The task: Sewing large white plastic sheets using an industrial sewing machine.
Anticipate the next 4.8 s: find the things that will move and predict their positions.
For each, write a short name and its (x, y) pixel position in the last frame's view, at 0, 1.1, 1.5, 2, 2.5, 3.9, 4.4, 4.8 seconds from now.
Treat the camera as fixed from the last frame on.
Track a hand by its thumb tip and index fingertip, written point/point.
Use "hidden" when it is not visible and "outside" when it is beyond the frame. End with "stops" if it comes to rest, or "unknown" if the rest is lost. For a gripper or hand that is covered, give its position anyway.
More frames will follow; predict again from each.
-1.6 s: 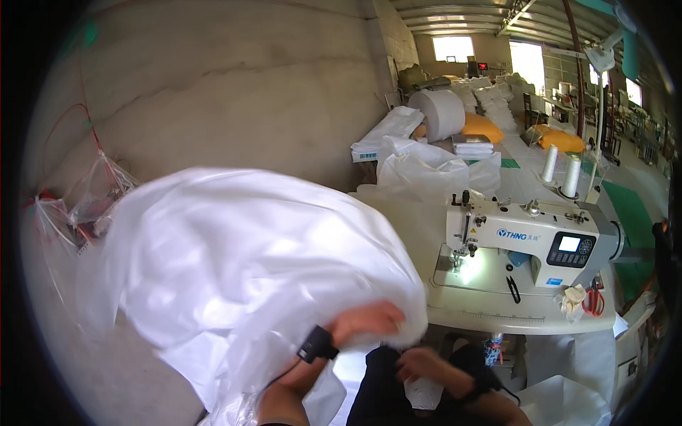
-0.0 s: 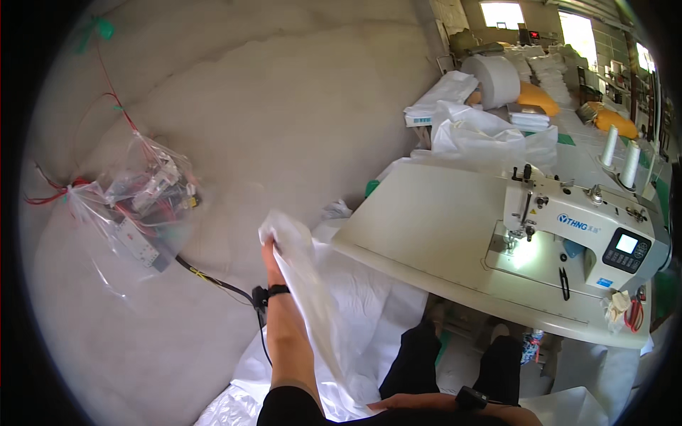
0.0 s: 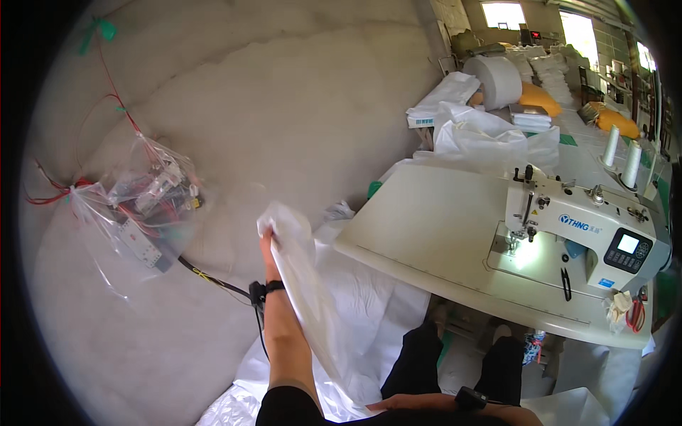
large white woven plastic sheet: (325, 319) (399, 298) (406, 266) (409, 282) (434, 279) (444, 262) (405, 275) (351, 297)
smaller white plastic sheet: (565, 408) (565, 408) (565, 408) (565, 408) (565, 408) outside hidden hidden
left hand: (277, 226)/(288, 221) (423, 248)/(415, 235) (457, 230)/(459, 216) (441, 220)/(445, 211) (484, 251)/(485, 241) (471, 249)/(471, 236) (458, 273)/(455, 250) (434, 260)/(436, 254)
right hand: (378, 409)/(369, 405) (433, 366)/(426, 367) (412, 383)/(409, 370) (407, 350)/(412, 339) (466, 388)/(464, 384) unknown

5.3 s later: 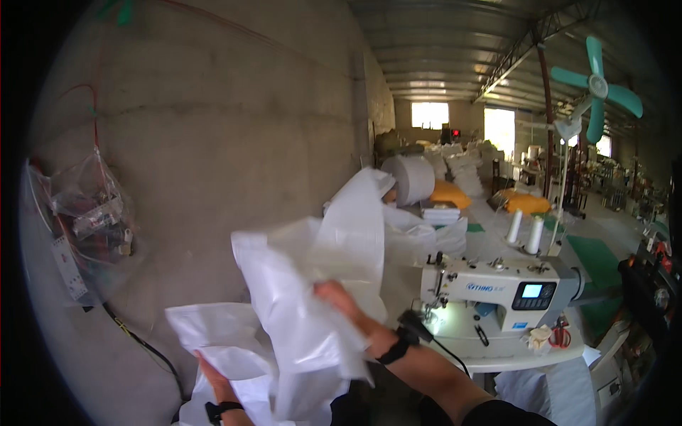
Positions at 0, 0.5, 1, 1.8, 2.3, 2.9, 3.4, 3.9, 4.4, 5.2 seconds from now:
large white woven plastic sheet: (224, 357) (176, 377) (175, 363) (248, 368) (258, 357) (255, 350) (260, 345) stops
smaller white plastic sheet: (314, 282) (339, 339) (309, 309) (347, 360) (344, 374) (356, 378) (368, 383) (370, 387) stops
left hand: (196, 349)/(210, 338) (103, 349)/(111, 339) (96, 290)/(99, 276) (353, 302)/(357, 303) (382, 344)/(387, 339) (372, 326)/(368, 318) (404, 326)/(404, 324) (397, 326)/(396, 322) (393, 334)/(393, 330) (412, 333)/(409, 332)
right hand: (312, 288)/(304, 287) (326, 302)/(335, 289) (282, 276)/(280, 260) outside (374, 398)/(367, 399) (400, 399)/(394, 404) (402, 388)/(400, 381) (412, 383)/(409, 384) (397, 400)/(396, 405) (416, 341)/(415, 337)

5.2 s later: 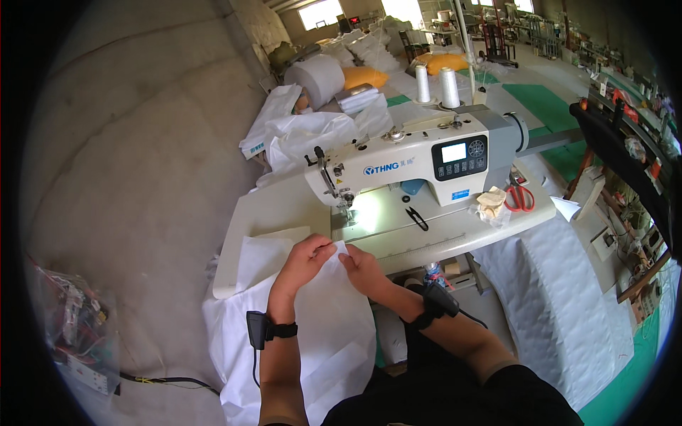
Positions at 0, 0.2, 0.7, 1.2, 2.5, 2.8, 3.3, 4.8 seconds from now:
large white woven plastic sheet: (237, 314) (237, 314) (237, 314) (249, 312) (250, 314) stops
smaller white plastic sheet: (325, 319) (325, 317) (321, 306) (340, 303) (342, 300) (342, 300) (344, 300) (327, 297)
left hand: (332, 248)/(329, 247) (332, 245)/(330, 246) (319, 226)/(319, 231) (349, 230)/(348, 233) (347, 229)/(347, 233) (347, 229)/(347, 233) (349, 231)/(348, 237) (351, 232)/(351, 226)
right hand: (341, 255)/(341, 250) (342, 258)/(339, 236) (342, 271)/(342, 250) (368, 241)/(370, 243) (352, 235)/(355, 239) (353, 234)/(354, 238) (356, 250)/(356, 234) (349, 249)/(349, 248)

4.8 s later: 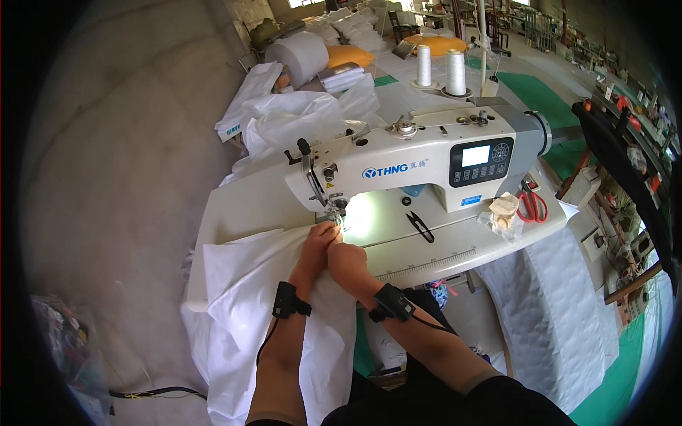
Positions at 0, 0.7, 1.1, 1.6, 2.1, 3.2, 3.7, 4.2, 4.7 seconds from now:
large white woven plastic sheet: (234, 319) (229, 338) (230, 338) (229, 332) (230, 326) (226, 356) (218, 322) (213, 310) (206, 318)
smaller white plastic sheet: (314, 314) (315, 320) (298, 312) (288, 298) (285, 297) (300, 306) (299, 293) (299, 290) (279, 298)
left hand: (340, 239)/(340, 231) (335, 256)/(344, 244) (350, 248)/(345, 240) (348, 243)/(344, 233) (347, 245)/(344, 235) (302, 279)/(294, 273) (258, 258)/(252, 246) (259, 237)/(252, 225) (213, 313)/(200, 298)
right hand: (337, 257)/(337, 256) (354, 272)/(353, 252) (357, 281)/(358, 276) (354, 200)/(351, 200) (352, 196)/(353, 213) (354, 351)/(355, 340) (332, 377)/(325, 378) (341, 344)/(336, 338) (276, 312)/(274, 301)

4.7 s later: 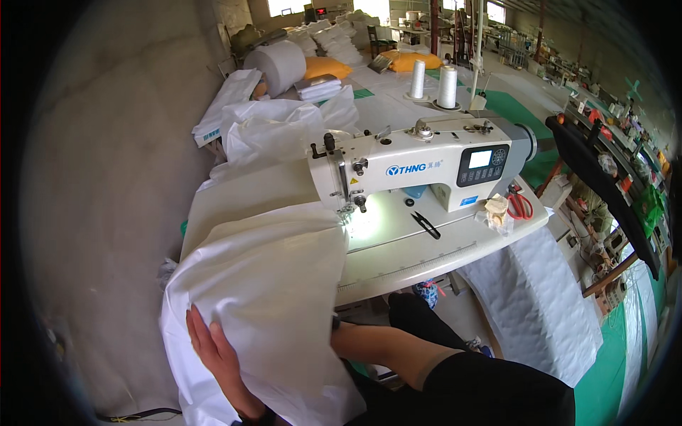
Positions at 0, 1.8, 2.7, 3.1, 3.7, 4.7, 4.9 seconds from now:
large white woven plastic sheet: (202, 330) (231, 400) outside (224, 410) (237, 392) (245, 397) (237, 386)
smaller white plastic sheet: (282, 304) (292, 331) (282, 342) (301, 342) (302, 323) (313, 324) (305, 316)
left hand: (214, 323)/(198, 307) (240, 401)/(225, 391) (227, 410)/(219, 416) outside (363, 377)/(360, 376) (401, 391)/(394, 393) (386, 393)/(380, 395)
right hand: (276, 320)/(272, 309) (340, 351)/(338, 358) (232, 370)/(227, 371) outside (374, 392)/(376, 381) (352, 251)/(358, 251) (353, 262)/(353, 255)

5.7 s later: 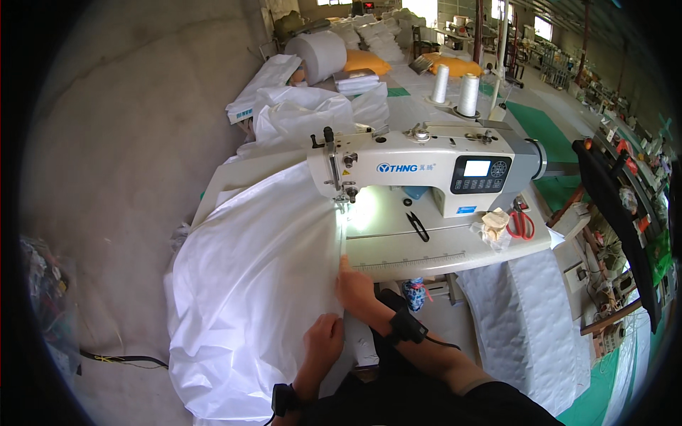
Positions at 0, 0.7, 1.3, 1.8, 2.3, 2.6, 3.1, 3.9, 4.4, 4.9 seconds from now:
large white woven plastic sheet: (224, 314) (222, 300) (212, 315) (203, 298) (199, 247) (198, 246) (198, 279) (202, 300) (196, 314) (211, 311)
smaller white plastic sheet: (288, 266) (290, 249) (278, 243) (286, 250) (285, 211) (289, 223) (291, 252) (292, 275) (282, 284) (300, 279)
left hand: (339, 322)/(338, 322) (338, 269)/(337, 269) (334, 242)/(336, 242) (260, 261)/(254, 249) (259, 208)/(261, 201) (259, 209)/(261, 200) (252, 236)/(248, 226) (247, 357)/(237, 349) (202, 358)/(203, 370) (287, 352)/(287, 336)
right hand: (339, 278)/(348, 256) (344, 250)/(349, 232) (348, 262)/(349, 262) (335, 305)/(326, 306) (326, 294)/(318, 297) (322, 298)/(313, 302) (318, 325)/(314, 324) (347, 348)/(345, 359) (309, 341)/(303, 331) (309, 388)/(310, 376)

